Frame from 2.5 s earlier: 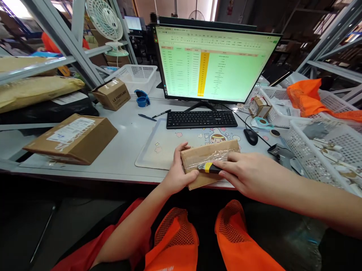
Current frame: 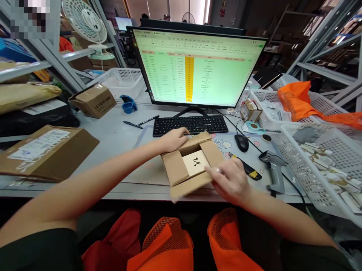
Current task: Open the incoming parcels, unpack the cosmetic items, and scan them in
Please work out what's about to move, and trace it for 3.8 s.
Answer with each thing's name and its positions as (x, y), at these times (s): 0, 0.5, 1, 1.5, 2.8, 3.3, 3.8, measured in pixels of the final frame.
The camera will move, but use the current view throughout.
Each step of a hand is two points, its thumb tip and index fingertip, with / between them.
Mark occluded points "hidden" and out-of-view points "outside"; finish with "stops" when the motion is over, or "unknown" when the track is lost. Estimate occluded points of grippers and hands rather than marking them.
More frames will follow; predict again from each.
taped cardboard parcel: (192, 165) (188, 173) (192, 177) (183, 179) hidden hidden hidden
cream cosmetic box: (196, 163) (196, 163) (194, 174) (187, 166) hidden hidden (145, 152)
left hand: (188, 135)/(190, 135) (180, 189)/(163, 185) (176, 185)/(184, 173) (166, 177)/(178, 159) unknown
right hand: (212, 175)/(201, 166) (207, 161)/(210, 145) (236, 168)/(223, 154) (203, 198)/(213, 159) unknown

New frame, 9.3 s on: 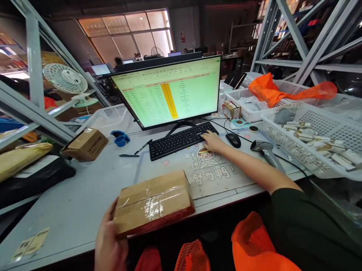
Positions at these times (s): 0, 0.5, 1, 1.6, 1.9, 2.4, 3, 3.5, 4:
cardboard parcel with white shipping label: (154, 203) (166, 191) (162, 187) (160, 186) (146, 190) (140, 194) (151, 185) (152, 184) (185, 179)
yellow and black utility knife: hidden hidden (224, 181) (197, 198) (239, 157) (219, 185) (182, 197) (214, 148) (196, 175)
left hand: (113, 217)/(117, 198) (142, 202)/(140, 190) (180, 201)/(175, 193) (184, 200)/(175, 193) (147, 217)/(144, 212) (88, 200)/(105, 189) (167, 204)/(153, 200) (168, 205)/(156, 193) (183, 198)/(174, 191)
right hand: (205, 144)/(202, 136) (211, 147)/(213, 142) (226, 185)/(219, 173) (204, 199)/(196, 186) (235, 158)/(231, 150) (219, 190)/(212, 181) (187, 204)/(178, 191) (211, 152)/(209, 145) (201, 178)/(194, 173)

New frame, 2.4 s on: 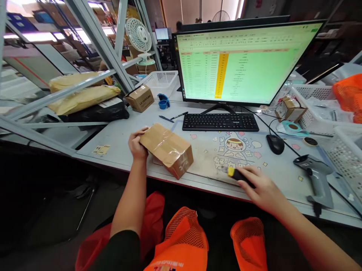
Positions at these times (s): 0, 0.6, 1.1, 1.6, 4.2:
cardboard parcel with white shipping label: (167, 150) (178, 147) (179, 146) (209, 155) (211, 156)
yellow and black utility knife: (240, 176) (201, 167) (249, 141) (222, 156) (268, 169)
left hand: (135, 135)/(146, 134) (186, 167)/(177, 158) (188, 168)/(182, 154) (202, 168)/(197, 159) (182, 150)/(179, 139)
right hand: (239, 180)/(234, 169) (204, 175)/(201, 161) (245, 143)/(244, 136) (227, 160)/(221, 154) (277, 177)/(272, 174)

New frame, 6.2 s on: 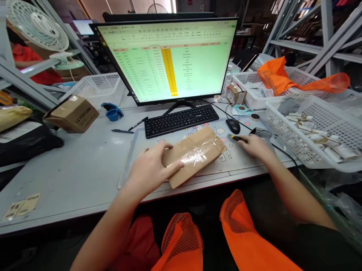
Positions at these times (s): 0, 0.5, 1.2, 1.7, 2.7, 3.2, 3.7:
cardboard parcel with white shipping label: (193, 156) (187, 160) (190, 168) (188, 160) hidden hidden hidden
pale blue cosmetic box: hidden hidden (190, 162) (190, 162) (187, 168) (184, 159) (198, 124)
left hand: (183, 160)/(174, 146) (205, 132)/(207, 128) (195, 125)/(195, 129) (168, 138)/(169, 138) unknown
right hand: (242, 139)/(240, 136) (205, 133)/(208, 134) (228, 188)/(228, 183) (206, 169)/(206, 171) (206, 166)/(195, 158) (205, 159)/(186, 142) (218, 114)/(210, 121)

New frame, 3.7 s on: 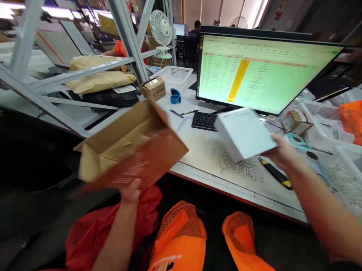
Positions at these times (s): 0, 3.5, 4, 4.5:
pale blue cosmetic box: (245, 133) (196, 136) (212, 141) (208, 151)
gray barcode scanner: (318, 167) hidden (303, 191) (332, 186)

